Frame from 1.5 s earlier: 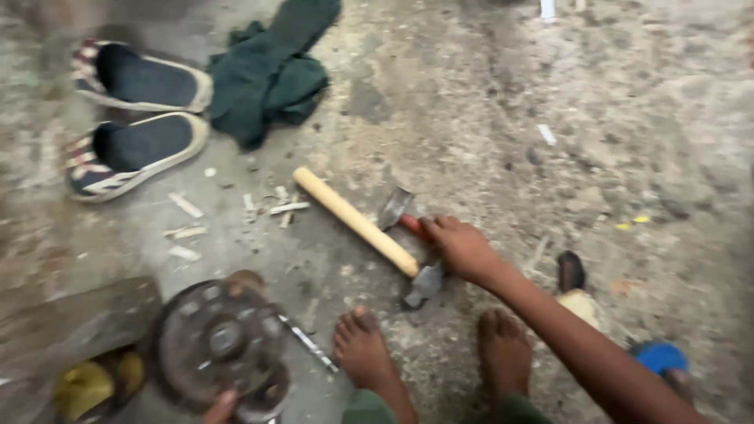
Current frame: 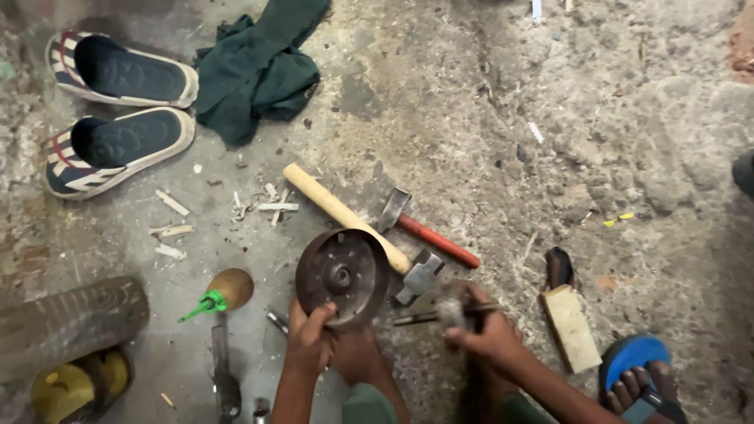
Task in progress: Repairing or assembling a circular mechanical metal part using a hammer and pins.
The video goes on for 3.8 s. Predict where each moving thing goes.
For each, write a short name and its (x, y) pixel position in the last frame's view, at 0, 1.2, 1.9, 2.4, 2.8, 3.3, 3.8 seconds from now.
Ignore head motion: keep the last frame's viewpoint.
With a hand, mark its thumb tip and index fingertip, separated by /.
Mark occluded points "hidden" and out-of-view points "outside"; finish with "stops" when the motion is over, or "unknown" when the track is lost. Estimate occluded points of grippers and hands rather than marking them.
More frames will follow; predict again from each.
round dark metal clutch drum: (342, 279) (384, 309) (403, 312) (402, 314) (400, 319) (400, 322) (400, 325)
metal gear shaft: (449, 313) (558, 268) (544, 247) stops
left hand: (326, 306)/(326, 275) (366, 308)/(352, 280) (380, 307)/(376, 286) (386, 312)/(368, 284) (384, 318)/(364, 289) (383, 321)/(367, 293) (375, 319)/(377, 297)
right hand: (444, 345)/(450, 291) (561, 266)/(552, 281) (409, 310)/(416, 256) (406, 310)/(416, 257) (404, 318)/(411, 263) (404, 322)/(408, 273) (407, 319)/(405, 272)

